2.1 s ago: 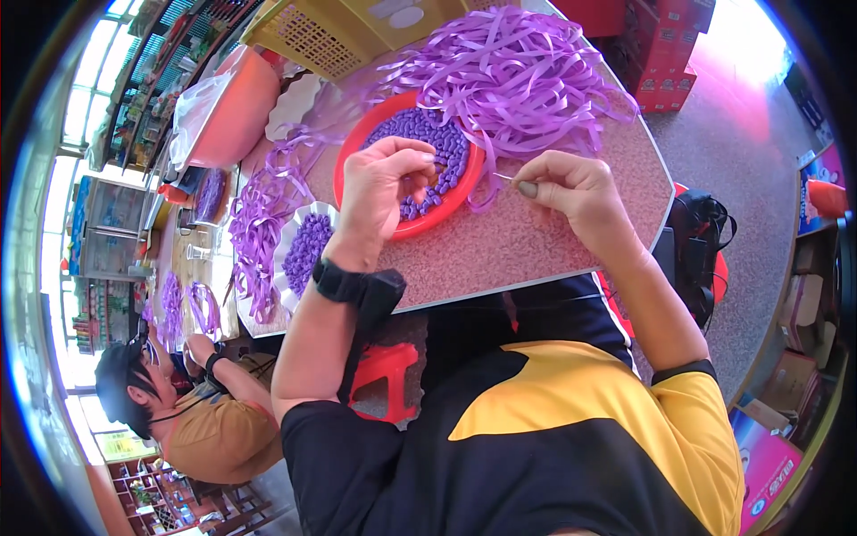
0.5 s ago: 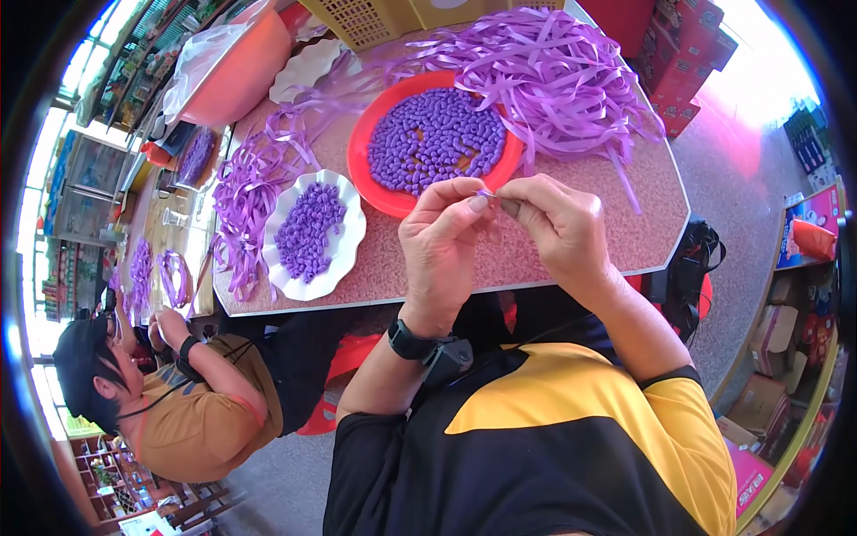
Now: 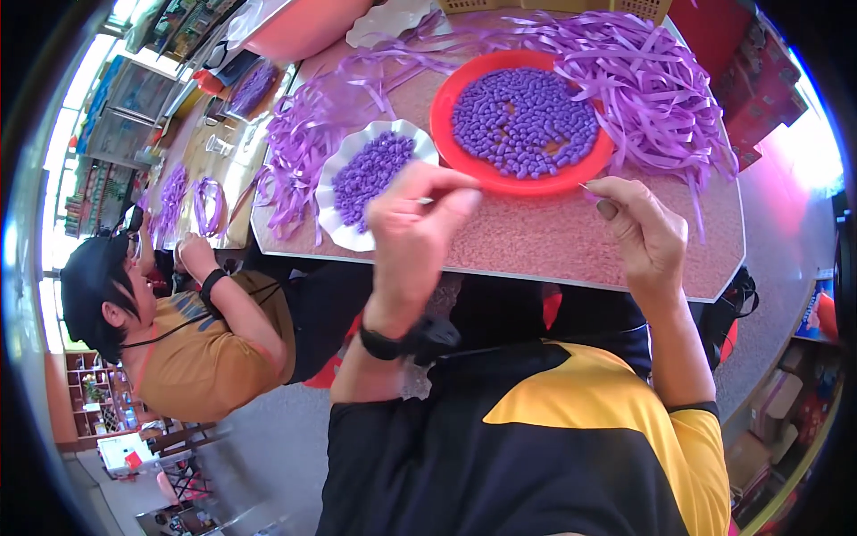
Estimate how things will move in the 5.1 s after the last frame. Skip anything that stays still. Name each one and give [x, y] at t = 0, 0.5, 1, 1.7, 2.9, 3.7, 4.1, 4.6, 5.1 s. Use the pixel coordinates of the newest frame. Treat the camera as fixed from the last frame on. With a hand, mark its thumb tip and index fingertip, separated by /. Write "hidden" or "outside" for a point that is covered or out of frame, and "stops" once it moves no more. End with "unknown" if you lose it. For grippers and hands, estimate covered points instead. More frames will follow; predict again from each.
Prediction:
thin metal needle: [585, 185] [558, 201] [533, 215] [540, 237] hidden [577, 212] [550, 209] [552, 214] [557, 216]
small purple bead: hidden hidden [464, 206] [526, 236] [754, 230] hidden hidden hidden hidden
left hand: [464, 196]/[467, 186] [401, 184]/[396, 182] [457, 211]/[454, 208] [521, 238]/[517, 233] [692, 235]/[695, 227] [533, 204]/[544, 212] [524, 207]/[530, 215] [530, 214]/[536, 218] [535, 220]/[542, 215]
right hand: [606, 205]/[595, 185] [588, 217]/[575, 202] [578, 226]/[559, 210] [575, 249]/[558, 228] [755, 239]/[758, 214] [598, 226]/[591, 204] [578, 218]/[565, 201] [578, 225]/[569, 206] [581, 225]/[574, 208]

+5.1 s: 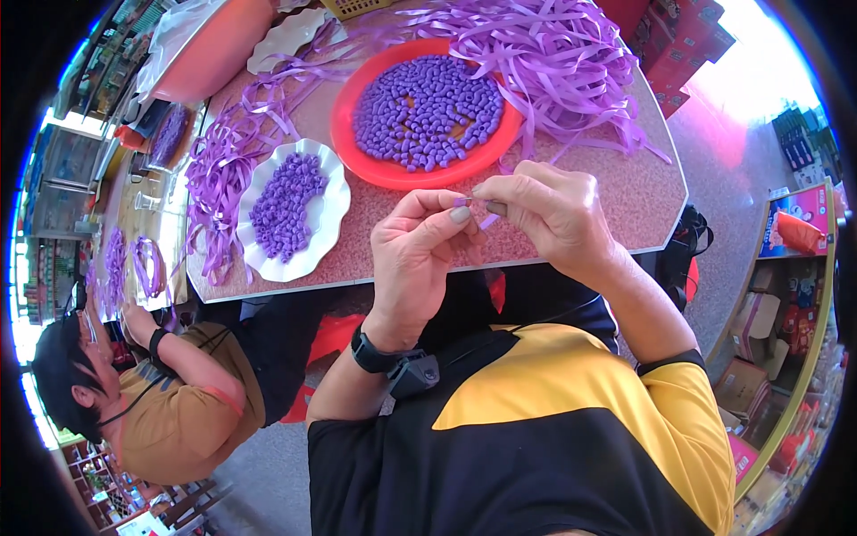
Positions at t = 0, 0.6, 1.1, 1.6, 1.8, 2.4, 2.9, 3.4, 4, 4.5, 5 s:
thin metal needle: [474, 200] [483, 212] [490, 224] hidden hidden hidden hidden hidden hidden hidden hidden
purple satin ribbon: [487, 221] [485, 230] [498, 223] [519, 218] [533, 208] [550, 161] [584, 100] [625, 202] [290, 32] [227, 81] hidden
left hand: [452, 209]/[459, 202] [465, 216]/[466, 213] [472, 225]/[473, 227] [503, 230]/[501, 223] [521, 223]/[517, 220] [520, 153]/[512, 159] [503, 143]/[490, 153] [602, 188]/[596, 191] outside/[187, 12] [171, 55]/[168, 56] [358, 91]/[357, 88]
right hand: [502, 203]/[489, 187] [522, 216]/[502, 202] [536, 218]/[529, 205] [539, 227]/[539, 220] [554, 219]/[554, 214] [665, 202]/[664, 197] [715, 111]/[710, 105] [652, 144]/[630, 106] [603, 89]/[601, 108] [608, 138]/[601, 144] [634, 117]/[609, 89]

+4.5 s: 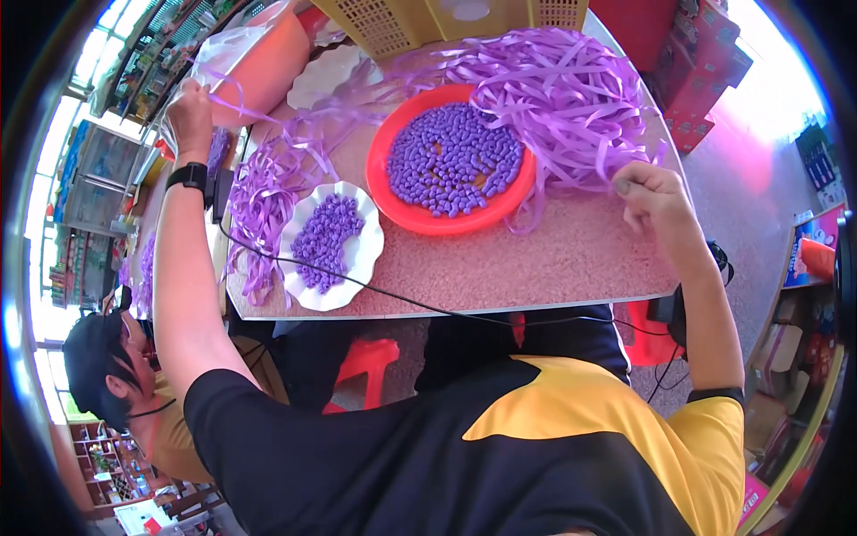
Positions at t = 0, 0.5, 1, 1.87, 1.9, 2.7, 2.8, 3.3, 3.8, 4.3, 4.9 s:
thin metal needle: hidden hidden [535, 198] [509, 186] [504, 187] [495, 163] [494, 166] [486, 149] [478, 182] [470, 211] [463, 225]
small purple bead: hidden hidden hidden [471, 163] [471, 163] [489, 166] [490, 169] hidden hidden hidden hidden
left hand: [205, 90]/[203, 91] [384, 148]/[384, 142] [460, 186]/[456, 185] [454, 156]/[468, 152] [446, 153]/[464, 149] [473, 161]/[484, 153] [479, 166]/[488, 158] [463, 152]/[476, 150] [311, 208]/[309, 202] [347, 224]/[345, 214] [346, 232]/[348, 226]
right hand: [618, 185]/[612, 191] [637, 171]/[613, 146] [554, 215]/[545, 206] [536, 201]/[523, 187] [532, 201]/[518, 186] [524, 170]/[509, 160] [515, 173]/[501, 159] [507, 164]/[497, 154] [504, 174]/[490, 161] [506, 213]/[491, 204] [506, 224]/[490, 217]

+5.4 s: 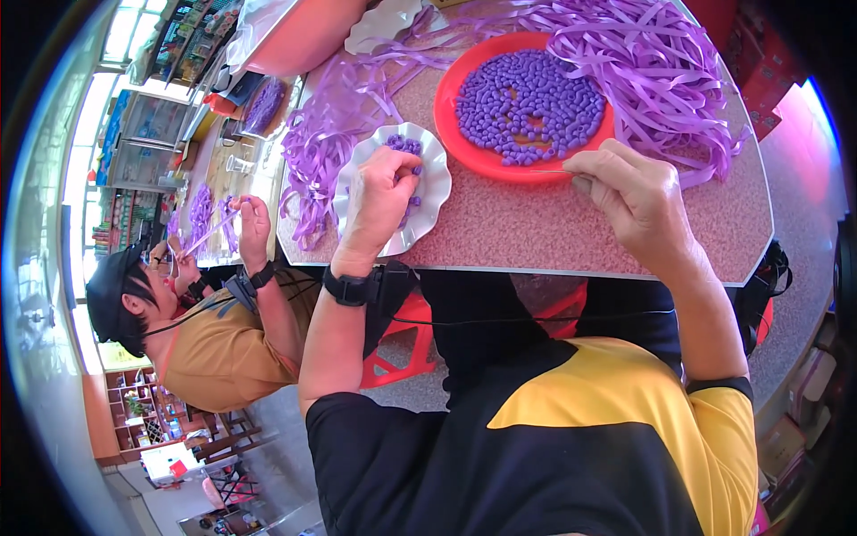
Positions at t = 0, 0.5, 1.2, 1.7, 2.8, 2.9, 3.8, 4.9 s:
thin metal needle: [549, 172] [548, 171] [543, 163] [549, 171] hidden hidden [636, 130] [594, 215]
purple satin ribbon: hidden hidden hidden hidden [682, 192] [679, 189] [627, 226] [596, 235]
left hand: [413, 179]/[415, 169] [411, 172]/[414, 165] [505, 163]/[521, 148] [522, 175]/[530, 158] [650, 215]/[657, 186] [662, 201]/[661, 181] [582, 264]/[594, 258] [559, 229]/[570, 225]
right hand: [590, 177]/[578, 164] [592, 179]/[579, 165] [589, 177]/[568, 161] [586, 178]/[567, 163] [718, 166]/[705, 148] [718, 171]/[706, 153] [652, 166]/[642, 150] [630, 222]/[620, 207]

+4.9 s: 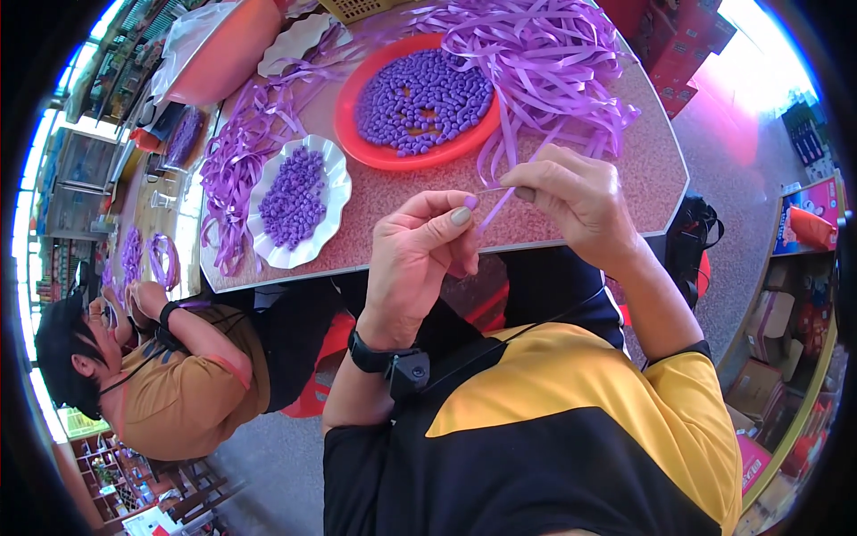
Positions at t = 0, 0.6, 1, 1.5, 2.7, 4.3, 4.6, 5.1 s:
thin metal needle: [490, 190] [487, 202] [486, 207] hidden [507, 161] [493, 196] [505, 189] hidden
purple satin ribbon: [495, 209] [490, 218] [488, 222] [491, 218] [483, 202] [484, 217] [499, 215] [536, 138]
left hand: [456, 209]/[469, 204] [461, 214]/[469, 208] [460, 218]/[468, 212] [459, 221]/[467, 218] [440, 207]/[444, 204] [476, 197]/[477, 196] [489, 190]/[488, 196] [448, 178]/[444, 184]
right hand: [529, 191]/[515, 177] [526, 199]/[507, 187] [524, 204]/[507, 189] [544, 192]/[526, 176] [526, 401]/[477, 385] [521, 193]/[512, 188] [533, 189]/[528, 183] [673, 115]/[668, 105]

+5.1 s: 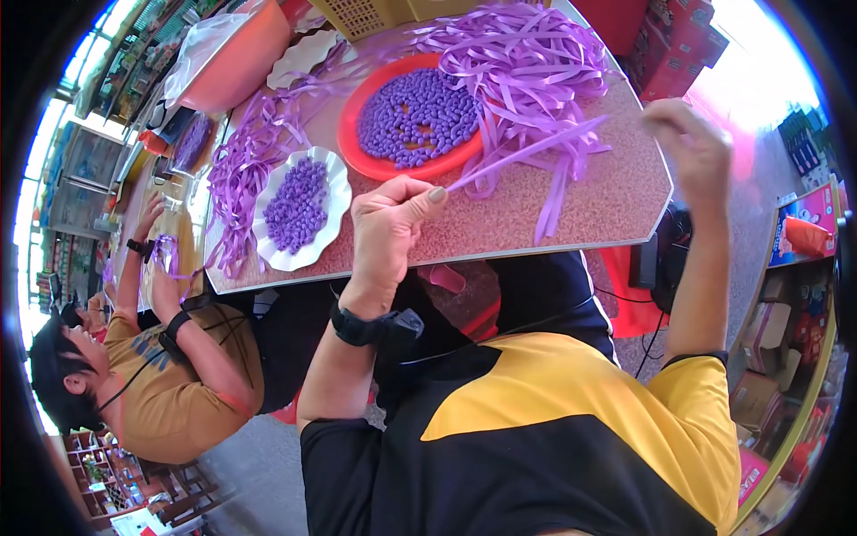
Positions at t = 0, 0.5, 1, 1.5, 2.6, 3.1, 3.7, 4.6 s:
purple satin ribbon: [522, 153] [517, 142] [337, 59] [398, 121] [184, 149] hidden hidden hidden
left hand: [440, 189]/[437, 196] [446, 133]/[455, 155] [256, 18]/[256, 28] [260, 42]/[252, 44] [155, 95]/[151, 99] [305, 96]/[317, 77] outside [440, 310]/[428, 315]
right hand: [652, 125]/[647, 116] [647, 110]/[644, 109] [545, 90]/[540, 95] [536, 137]/[530, 140] [570, 133]/[567, 130] [592, 150]/[588, 135] [549, 168]/[534, 155] [573, 116]/[563, 104]

